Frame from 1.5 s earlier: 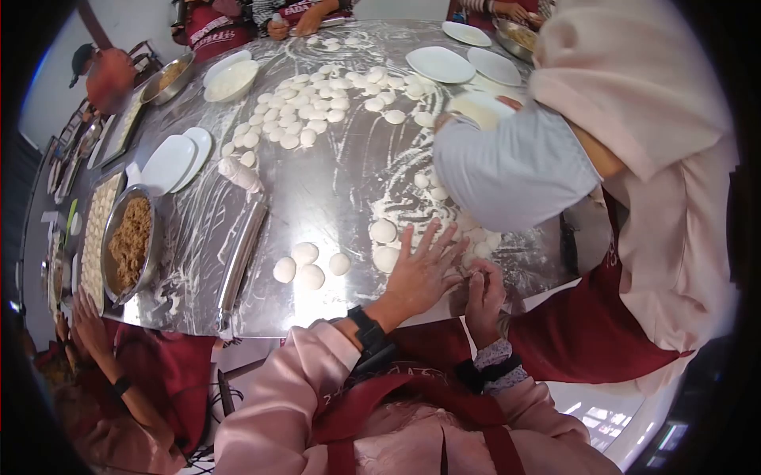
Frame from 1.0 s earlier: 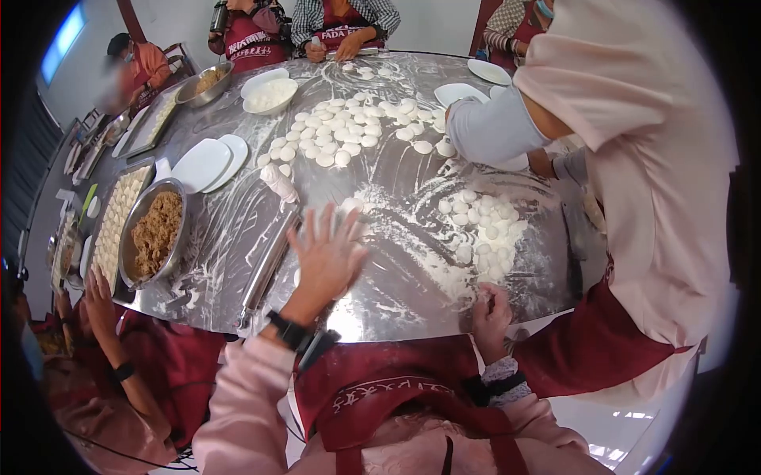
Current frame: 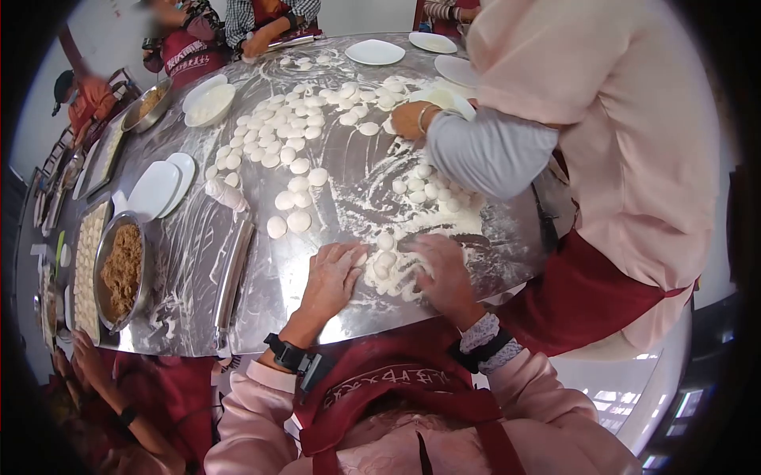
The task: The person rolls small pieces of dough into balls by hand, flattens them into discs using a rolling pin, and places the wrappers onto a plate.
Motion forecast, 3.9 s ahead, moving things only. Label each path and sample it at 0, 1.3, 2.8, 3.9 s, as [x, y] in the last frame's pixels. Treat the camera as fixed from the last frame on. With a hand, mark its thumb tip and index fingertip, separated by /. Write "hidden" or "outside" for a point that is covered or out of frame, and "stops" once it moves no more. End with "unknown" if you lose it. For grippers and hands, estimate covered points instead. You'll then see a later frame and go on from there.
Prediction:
small white dough piece: hidden [373, 272] [305, 279] [305, 279]
left hand: [357, 269]/[364, 243] [348, 257]/[347, 229] [356, 297]/[362, 277] [389, 258]/[384, 222]
right hand: [418, 272]/[413, 246] [385, 283]/[391, 264] [395, 293]/[388, 271] [393, 292]/[389, 269]

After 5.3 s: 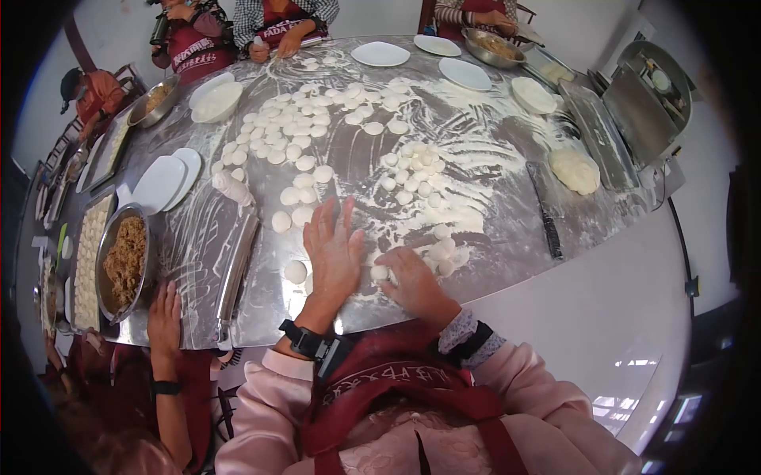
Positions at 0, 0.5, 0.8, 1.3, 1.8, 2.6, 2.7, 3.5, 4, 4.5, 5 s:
small white dough piece: [379, 273] [268, 252] stops
small white dough piece: hidden [446, 263] [414, 278] [371, 273] [329, 267] stops
small white dough piece: hidden hidden hidden hidden hidden [402, 268] [400, 265] [391, 279] [352, 272] [305, 269] [307, 272]
small white dough piece: hidden hidden hidden hidden [437, 244] [424, 259] [430, 257] [456, 265] [455, 247] [396, 261] [308, 247]
left hand: [357, 235]/[347, 199] [421, 251]/[425, 218] [384, 245]/[384, 212] [387, 235]/[383, 198] [409, 250]/[410, 217] [408, 276]/[404, 257] [403, 274]/[400, 255] [387, 286]/[390, 266] [422, 256]/[423, 220] [361, 234]/[359, 202] [422, 253]/[424, 220]
right hand: [385, 283]/[379, 261] [440, 279]/[448, 260] [409, 290]/[415, 269] [403, 282]/[406, 261] [436, 266]/[437, 243] [417, 274]/[414, 251] [418, 274]/[415, 252] [428, 283]/[434, 264] [434, 291]/[430, 267] [388, 286]/[390, 263] [440, 241]/[438, 220]

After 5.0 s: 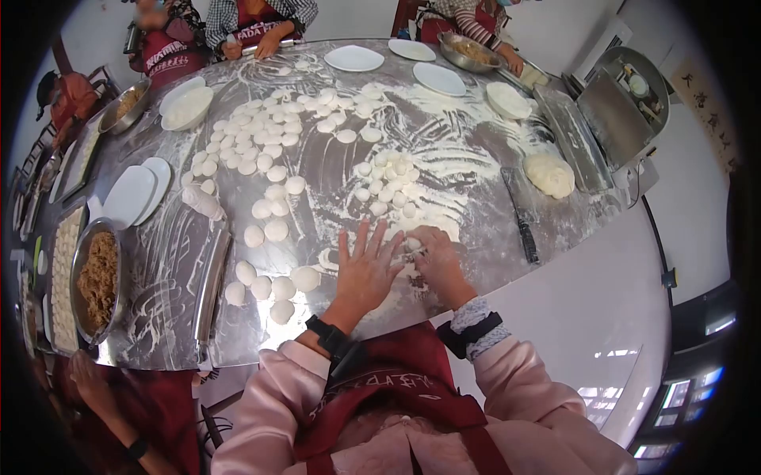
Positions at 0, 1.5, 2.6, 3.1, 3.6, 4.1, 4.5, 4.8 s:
pile of small dough pieces: [388, 183] [388, 183] [388, 183] [388, 183] [388, 183] [388, 183] [385, 188] [412, 215]
small white dough piece: hidden hidden [374, 277] [307, 274] stops
small white dough piece: hidden hidden hidden hidden [360, 265] [328, 273] [328, 273] hidden
left hand: [399, 265]/[400, 233] [355, 226]/[346, 191] [346, 253]/[341, 224] [403, 252]/[403, 216] [347, 243]/[340, 212] [396, 241]/[392, 208] [393, 243]/[391, 214] [362, 260]/[364, 230]
right hand: [416, 252]/[415, 232] [394, 250]/[392, 235] [379, 284]/[371, 266] [414, 221]/[413, 201] [369, 267]/[365, 251] [410, 161]/[415, 141] [372, 200]/[361, 178] [408, 237]/[398, 208]

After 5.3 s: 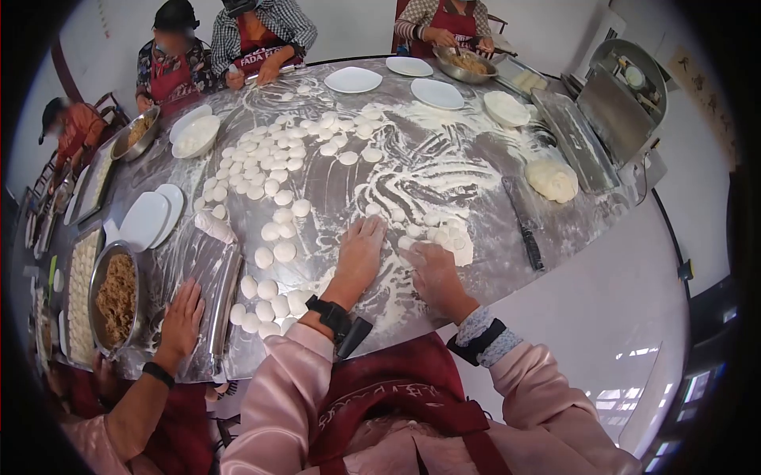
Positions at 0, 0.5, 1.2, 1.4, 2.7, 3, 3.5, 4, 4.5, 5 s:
small white dough piece: [372, 211] [369, 300] [340, 294] [334, 293] hidden hidden hidden hidden hidden hidden
small white dough piece: [407, 243] [400, 301] [407, 301] [406, 300] hidden hidden hidden hidden hidden hidden
small white dough piece: hidden hidden hidden hidden [362, 302] [372, 304] [322, 298] [322, 298] [322, 298] hidden
left hand: [377, 246]/[386, 225] [368, 305]/[369, 291] [383, 288]/[381, 256] [396, 278]/[392, 248] [353, 275]/[346, 248] [353, 275]/[347, 246] [412, 281]/[403, 246] [399, 267]/[390, 232] [371, 275]/[358, 244] [416, 255]/[408, 221]
right hand: [419, 273]/[404, 249] [397, 310]/[397, 291] [404, 312]/[407, 289] [406, 312]/[407, 289] [381, 315]/[377, 292] [383, 316]/[384, 292] [422, 244]/[417, 224] [403, 273]/[403, 259] [392, 254]/[389, 239] [424, 237]/[423, 228]

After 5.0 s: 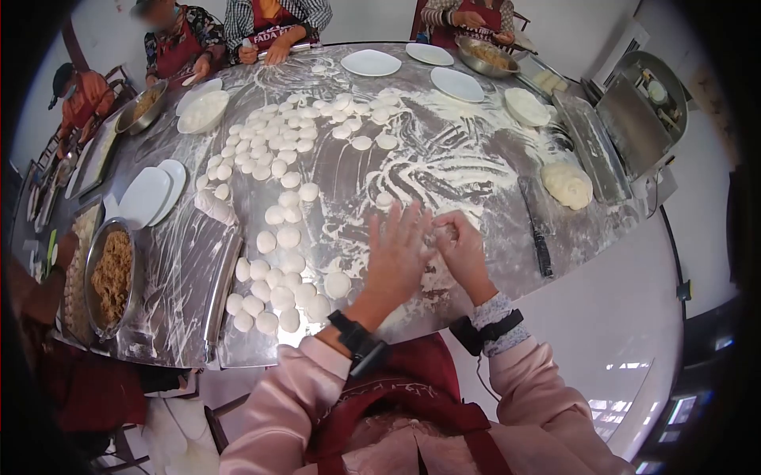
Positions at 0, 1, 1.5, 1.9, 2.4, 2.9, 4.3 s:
pile of small dough pieces: [443, 238] [451, 244] [438, 243] [432, 255] [436, 262] [446, 259] [446, 259]
left hand: [427, 252]/[422, 216] [424, 257]/[420, 222] [388, 262]/[384, 229] [413, 241]/[420, 223] [398, 257]/[396, 227] [390, 249]/[384, 220] [396, 289]/[397, 276]
right hand: [437, 234]/[437, 225] [454, 241]/[468, 212] [435, 265]/[438, 233] [431, 258]/[431, 242] [434, 273]/[439, 245] [454, 236]/[453, 232] [392, 254]/[385, 232]

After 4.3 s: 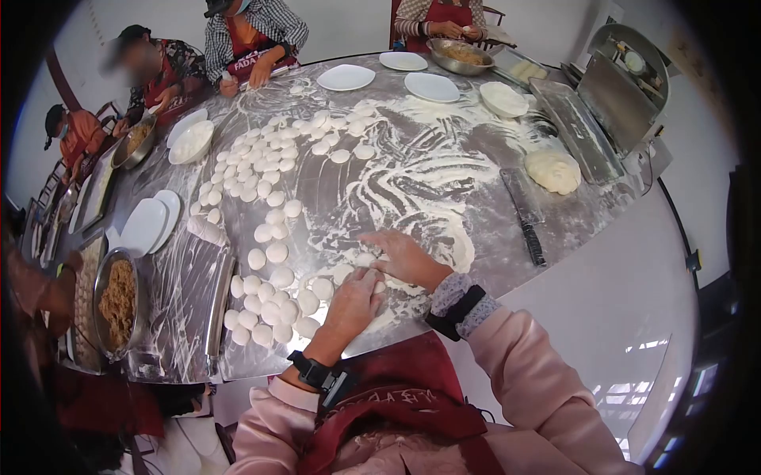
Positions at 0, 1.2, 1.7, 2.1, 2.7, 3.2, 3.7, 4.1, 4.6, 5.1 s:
pile of small dough pieces: [421, 257] [421, 257] [421, 257] [421, 257] [421, 257] [407, 252] [379, 278] [387, 262] stops
left hand: [381, 292]/[380, 279] [337, 319]/[342, 300] [322, 324]/[323, 308] [392, 359]/[411, 339] [346, 280]/[342, 248] [372, 268]/[368, 236] [366, 283]/[365, 270] [372, 273]/[371, 255] [329, 303]/[330, 284] [367, 277]/[365, 254]
right hand: [375, 259]/[365, 238] [390, 306]/[384, 284] [360, 281]/[353, 247] [366, 264]/[359, 246] [369, 312]/[368, 287] [410, 268]/[415, 242] [406, 276]/[402, 266] [411, 298]/[414, 282] [407, 312]/[408, 281] [395, 288]/[395, 248]

